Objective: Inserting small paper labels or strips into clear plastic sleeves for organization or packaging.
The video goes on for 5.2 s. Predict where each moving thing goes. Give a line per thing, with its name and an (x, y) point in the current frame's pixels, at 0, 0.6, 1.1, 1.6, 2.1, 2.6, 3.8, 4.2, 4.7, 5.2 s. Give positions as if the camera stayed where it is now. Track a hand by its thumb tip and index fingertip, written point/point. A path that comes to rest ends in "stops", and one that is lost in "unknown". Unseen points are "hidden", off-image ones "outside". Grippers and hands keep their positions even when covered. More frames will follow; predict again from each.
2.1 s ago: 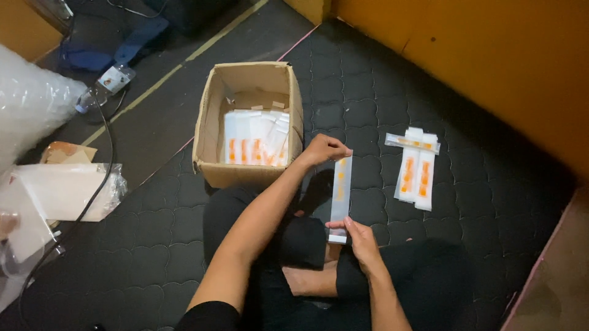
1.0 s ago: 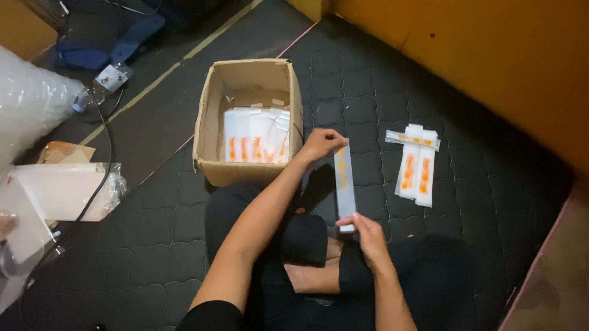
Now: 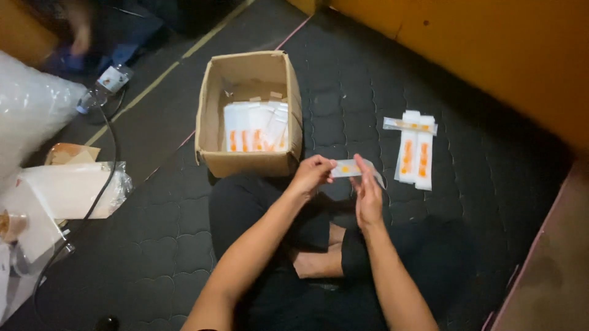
left hand: (335, 163)/(333, 166) (321, 156)/(319, 157) (320, 154)/(320, 154) (323, 155)/(321, 154) (323, 160)/(322, 158) (355, 156)/(355, 155) (349, 130)/(350, 130) (347, 129)/(348, 130) stops
right hand: (366, 173)/(360, 156) (419, 173)/(405, 158) (416, 174)/(404, 158) (418, 175)/(406, 158) (415, 169)/(404, 154) (354, 165)/(343, 169) (351, 204)/(338, 201) (351, 208)/(338, 207) (350, 210)/(336, 210) (359, 204)/(346, 205)

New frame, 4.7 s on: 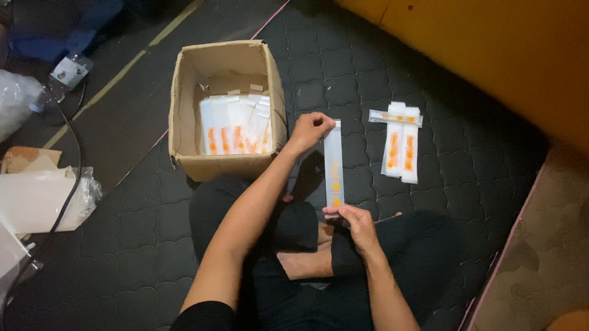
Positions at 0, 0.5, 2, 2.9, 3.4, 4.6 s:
clear plastic sleeve with orange print: (334, 169) (337, 165) (355, 165) (349, 166) stops
left hand: (332, 123)/(333, 123) (330, 121)/(331, 121) (321, 169)/(323, 159) (311, 163)/(311, 153) (305, 158)/(301, 148) (304, 158)/(301, 155)
right hand: (338, 210)/(324, 211) (347, 203)/(333, 205) (361, 170)/(356, 152) (393, 171)/(409, 165) (392, 169)/(395, 170) (391, 169)/(391, 170)

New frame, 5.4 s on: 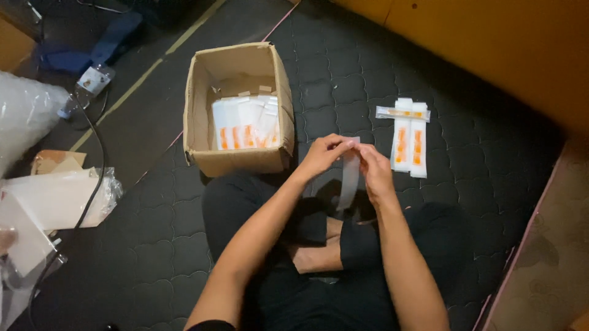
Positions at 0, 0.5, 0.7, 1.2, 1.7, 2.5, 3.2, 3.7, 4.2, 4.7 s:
clear plastic sleeve with orange print: (351, 175) (343, 167) (340, 161) (339, 164) (338, 164) (339, 163) (354, 157) (354, 155) stops
left hand: (355, 143)/(356, 142) (351, 124)/(349, 131) (342, 116)/(343, 123) (339, 120)/(341, 126) (340, 120)/(341, 126) (337, 119)/(339, 125) (322, 150)/(322, 149) (321, 153)/(323, 153) (306, 146)/(308, 146) (309, 148)/(311, 148)
right hand: (361, 149)/(349, 144) (356, 167)/(341, 166) (351, 189)/(337, 187) (351, 198)/(336, 197) (352, 200)/(335, 199) (352, 198)/(336, 196) (339, 175)/(341, 161) (347, 160)/(344, 144) (405, 153)/(396, 141) (389, 154)/(398, 145)

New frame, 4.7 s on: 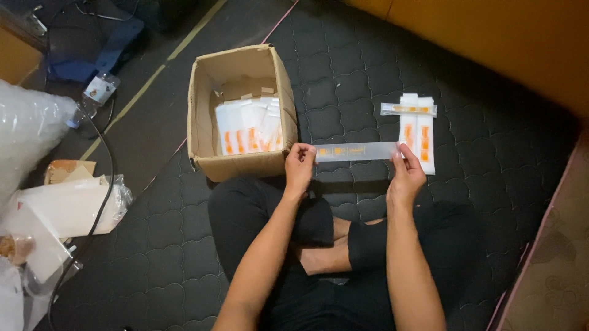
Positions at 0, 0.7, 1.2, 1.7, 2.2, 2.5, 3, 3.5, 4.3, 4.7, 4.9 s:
clear plastic sleeve with orange print: (357, 152) (358, 154) (358, 155) (356, 158) (369, 170) (355, 160) (347, 163) (345, 164) (344, 165) (363, 123) (375, 105)
left hand: (313, 150)/(314, 150) (314, 153)/(315, 152) (313, 149)/(314, 148) (312, 144)/(306, 135) (352, 140)/(353, 134) (359, 128)/(362, 135) (346, 112)/(346, 124) (343, 116)/(343, 126) (344, 116)/(344, 122) (370, 104)/(369, 114) (377, 87)/(375, 99)
right hand: (394, 154)/(404, 144) (394, 154)/(403, 149) (395, 157)/(408, 154) (399, 158)/(393, 153) (402, 128)/(362, 135) (387, 131)/(349, 139) (381, 161)/(342, 169) (381, 207)/(344, 211) (370, 205)/(340, 213) (366, 149)/(373, 154) (374, 124)/(376, 117)

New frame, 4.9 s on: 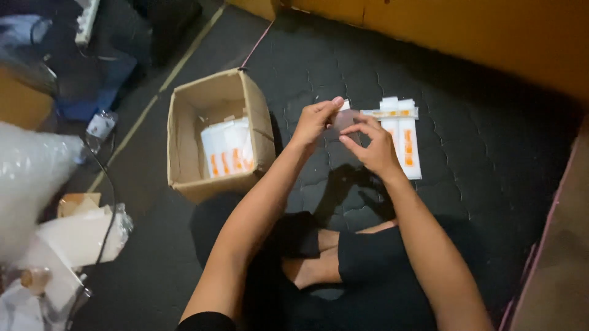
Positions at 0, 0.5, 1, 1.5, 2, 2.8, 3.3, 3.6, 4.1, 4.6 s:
clear plastic sleeve with orange print: (342, 120) (419, 118) (428, 118) (390, 140) (392, 138) (393, 148) stops
narrow clear packet with orange strip: (390, 114) (385, 116) (378, 109) (368, 103) (370, 107) (395, 118) (391, 125) stops
clear plastic sleeve with orange print: hidden hidden hidden hidden hidden hidden hidden hidden (248, 167) (233, 135)
left hand: (341, 101)/(341, 113) (366, 123)/(366, 113) (358, 124)/(356, 120) (356, 124)/(354, 119) (356, 127)/(354, 121) (373, 123)/(371, 118) (341, 142)/(345, 119) (217, 124)/(211, 119) (236, 162)/(226, 154) (206, 124)/(212, 128)
right hand: (340, 139)/(342, 132) (425, 113)/(425, 99) (431, 114)/(446, 92) (390, 141)/(391, 122) (384, 142)/(397, 128) (419, 123)/(441, 114) (400, 124)/(421, 107) (261, 145)/(258, 126) (236, 159)/(251, 146) (226, 134)/(232, 130)

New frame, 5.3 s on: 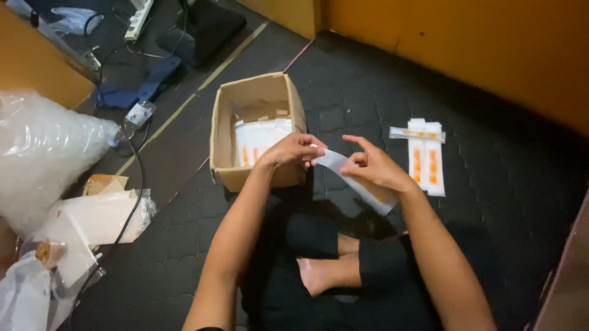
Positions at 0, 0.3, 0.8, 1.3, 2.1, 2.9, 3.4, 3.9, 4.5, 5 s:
clear plastic sleeve with orange print: (354, 179) (351, 167) (366, 171) (363, 171) (360, 171) (372, 174) (362, 182) (363, 172) (358, 170) (365, 170)
left hand: (324, 154)/(324, 150) (333, 161)/(334, 157) (340, 173)/(340, 172) (330, 170)/(328, 172) (325, 168)/(325, 171) (342, 196)/(342, 197) (351, 169)/(353, 167) (366, 154)/(365, 160) (358, 127)/(353, 136) (367, 125)/(363, 134)
right hand: (344, 175)/(342, 137) (362, 182)/(363, 177) (354, 180)/(349, 161) (406, 179)/(397, 163) (415, 180)/(404, 166) (409, 153)/(398, 142) (362, 173)/(355, 168) (367, 173)/(354, 163) (369, 207)/(353, 202) (376, 202)/(360, 203)

